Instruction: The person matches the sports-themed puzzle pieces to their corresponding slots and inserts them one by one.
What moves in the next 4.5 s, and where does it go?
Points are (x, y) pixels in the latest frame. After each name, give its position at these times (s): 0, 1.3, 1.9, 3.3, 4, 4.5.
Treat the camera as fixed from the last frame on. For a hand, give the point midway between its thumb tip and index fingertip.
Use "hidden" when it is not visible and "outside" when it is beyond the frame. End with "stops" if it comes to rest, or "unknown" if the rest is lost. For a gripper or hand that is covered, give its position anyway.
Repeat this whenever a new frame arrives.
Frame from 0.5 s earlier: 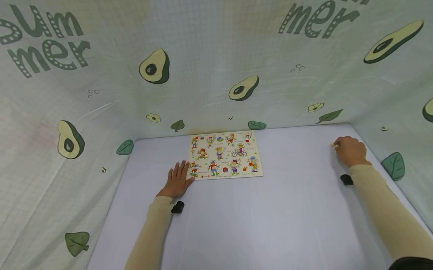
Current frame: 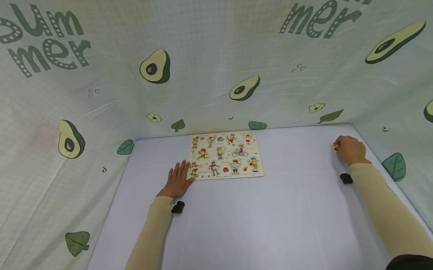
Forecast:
small sports figure puzzle piece: (334, 146) (273, 145) (258, 143) (248, 138) stops
right hand: (345, 146) (278, 143) (261, 141) (250, 137) (284, 146) (312, 151)

